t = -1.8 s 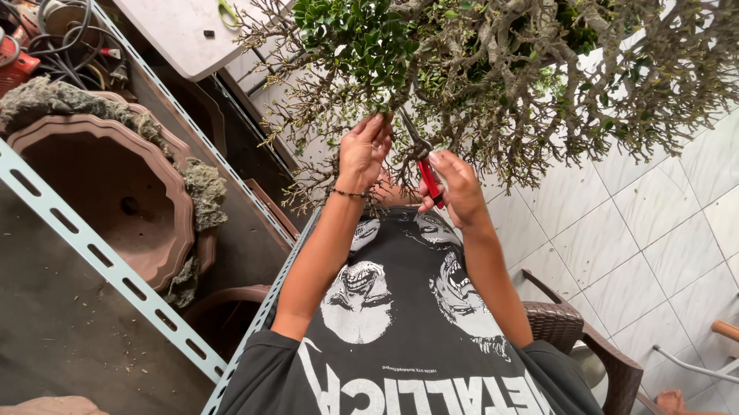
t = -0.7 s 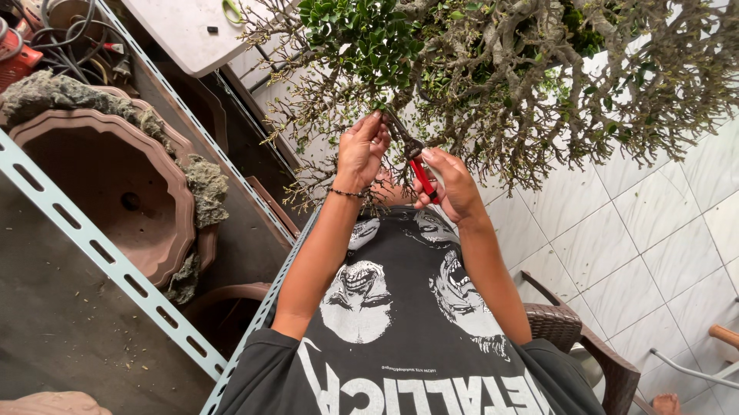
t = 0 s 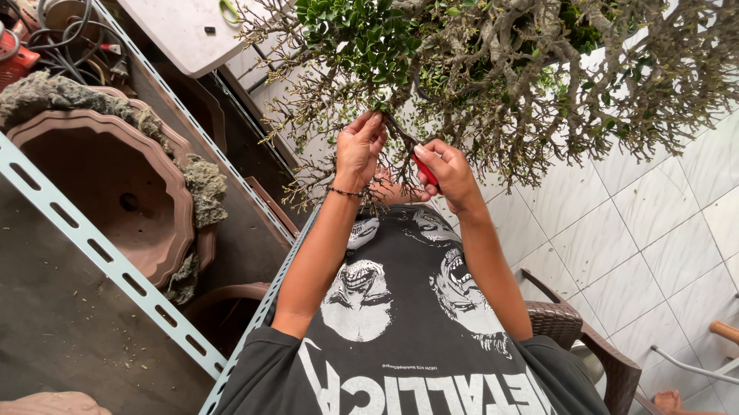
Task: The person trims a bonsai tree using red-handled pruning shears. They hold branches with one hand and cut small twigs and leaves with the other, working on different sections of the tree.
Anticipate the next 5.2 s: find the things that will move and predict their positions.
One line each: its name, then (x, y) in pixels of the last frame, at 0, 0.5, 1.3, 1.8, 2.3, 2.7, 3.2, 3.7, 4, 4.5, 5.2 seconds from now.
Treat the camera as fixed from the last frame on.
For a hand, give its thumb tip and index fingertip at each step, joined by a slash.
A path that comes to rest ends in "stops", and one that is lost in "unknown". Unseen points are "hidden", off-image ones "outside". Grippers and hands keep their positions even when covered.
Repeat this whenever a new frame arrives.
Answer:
right hand: (417, 150)/(415, 160) (417, 148)/(411, 158) (410, 143)/(406, 153) (408, 157)/(412, 161) (397, 152)/(407, 151) (410, 152)/(414, 155) (409, 159)/(425, 145) (404, 154)/(413, 147) (404, 153)/(414, 146) (403, 150)/(412, 141) (405, 140)/(404, 150)

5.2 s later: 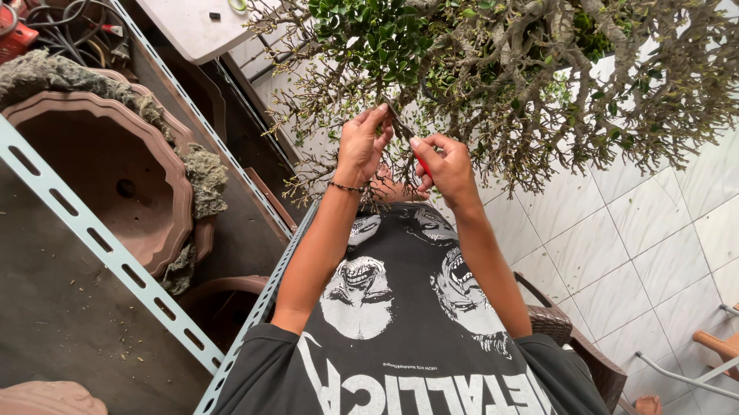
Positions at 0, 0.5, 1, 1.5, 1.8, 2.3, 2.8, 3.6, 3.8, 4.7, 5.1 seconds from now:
red and white handled pruning shears: (412, 139) (411, 138) (414, 143) (406, 147) (403, 143) (405, 143) (406, 141) (398, 127) (395, 124) (422, 135) (425, 134)
left hand: (384, 105)/(384, 109) (379, 105)/(382, 110) (379, 106)/(379, 109) (375, 103)/(369, 104) (374, 103)/(372, 106) (370, 103)/(370, 107) (374, 103)/(372, 107) (340, 86)/(338, 67) (354, 83)/(358, 72) (382, 82)/(374, 74) (414, 88)/(397, 67)
right hand: (413, 142)/(411, 151) (413, 142)/(412, 151) (411, 151)/(416, 150) (399, 156)/(415, 141) (398, 152)/(412, 138) (402, 152)/(414, 141) (402, 151)/(413, 141) (399, 134)/(400, 146) (393, 127)/(395, 141) (424, 140)/(422, 151) (434, 137)/(425, 145)

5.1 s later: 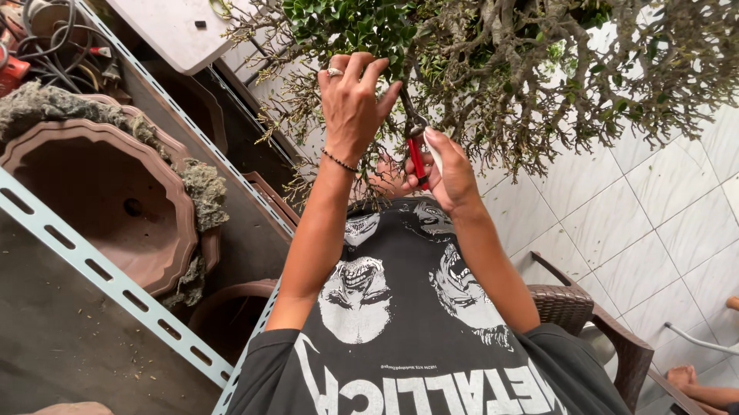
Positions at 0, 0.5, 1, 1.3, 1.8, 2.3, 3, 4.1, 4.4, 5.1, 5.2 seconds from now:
red and white handled pruning shears: (416, 129) (415, 125) (415, 115) (409, 124) (408, 117) (407, 116) (410, 119) (406, 110) (419, 134) (431, 152) (431, 152)
left hand: (402, 82)/(381, 62) (381, 72)/(375, 63) (379, 71)/(373, 63) (373, 67)/(366, 60) (386, 71)/(378, 62) (379, 68)/(375, 62) (375, 66)/(369, 59) (373, 65)/(370, 59) (380, 69)/(376, 60) (371, 70)/(377, 56) (367, 68)/(376, 55)
right hand: (425, 132)/(417, 140) (433, 127)/(404, 139) (429, 119)/(412, 126) (424, 125)/(405, 137) (409, 123)/(409, 136) (402, 120)/(408, 128) (411, 118)/(410, 134) (407, 116)/(409, 128) (421, 133)/(418, 142) (433, 160)/(432, 160) (434, 160)/(433, 159)

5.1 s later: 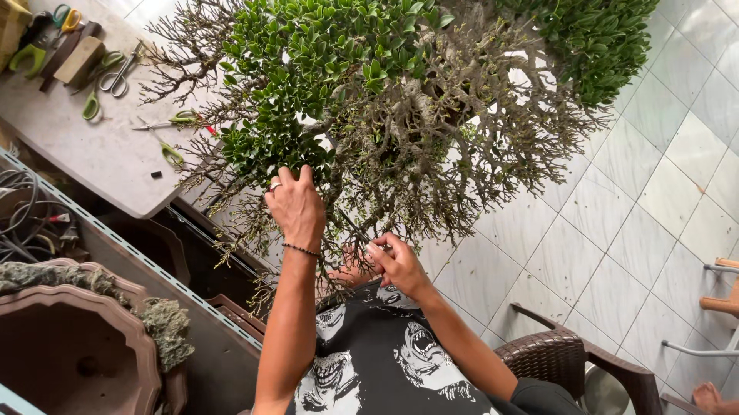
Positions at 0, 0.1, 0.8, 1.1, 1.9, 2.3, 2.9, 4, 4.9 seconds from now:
red and white handled pruning shears: (367, 243) (367, 243) (374, 247) (374, 246) (381, 261) (398, 274) (389, 268) (392, 270) (395, 272)
left hand: (303, 190)/(306, 179) (300, 189)/(305, 178) (306, 180)/(307, 183) (310, 184)/(310, 185) (326, 217)/(323, 214) (299, 213)/(295, 210) (299, 211)/(296, 210) (242, 212)/(235, 211) (246, 212)/(235, 220)
right hand: (370, 250)/(371, 249) (370, 250)/(371, 248) (374, 251)/(375, 249) (373, 251)/(376, 250) (380, 265)/(384, 260) (389, 279)/(391, 273) (382, 274)/(383, 268) (386, 274)/(387, 268) (390, 276)/(390, 270)

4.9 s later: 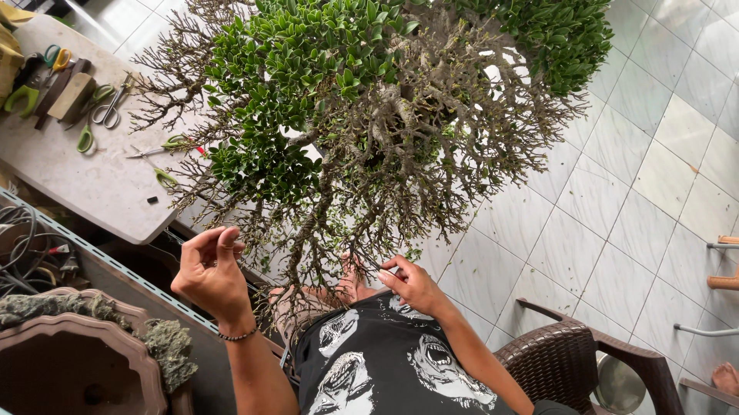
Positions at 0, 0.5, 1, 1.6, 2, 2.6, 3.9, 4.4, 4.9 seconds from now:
red and white handled pruning shears: (387, 272) (386, 271) (387, 271) (386, 272) (386, 271) (388, 272) (356, 251) (331, 221) (325, 216)
left hand: (232, 222)/(221, 231) (229, 221)/(220, 233) (197, 230)/(183, 239) (194, 238)/(173, 232) (236, 228)/(232, 207) (226, 243)/(226, 207) (312, 203)/(300, 183) (294, 201)/(295, 200) (291, 203)/(294, 203)
right hand: (381, 277)/(383, 270) (379, 277)/(381, 271) (380, 276)/(382, 270) (380, 276)/(381, 270) (379, 277)/(380, 270) (383, 276)/(384, 270) (360, 258)/(357, 254) (340, 220)/(331, 227) (336, 212)/(327, 225)

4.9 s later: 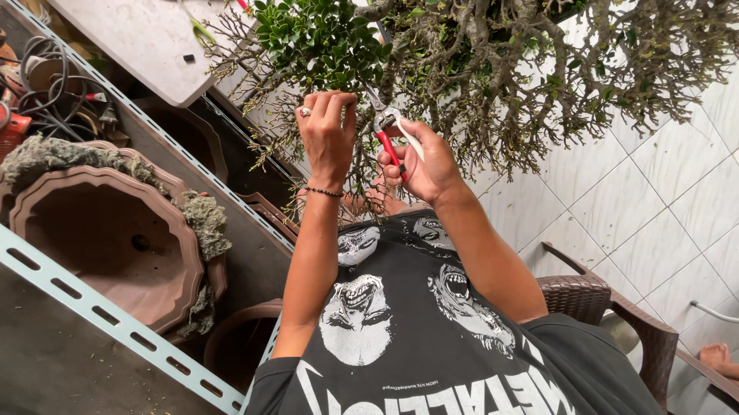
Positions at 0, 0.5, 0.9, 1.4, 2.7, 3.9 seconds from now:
red and white handled pruning shears: (388, 122) (385, 121) (379, 111) (380, 118) (395, 112) (390, 104)
right hand: (402, 121)/(387, 134) (401, 120)/(380, 132) (397, 109)/(375, 121) (396, 117)/(376, 130) (409, 113)/(391, 125) (405, 104)/(385, 115)

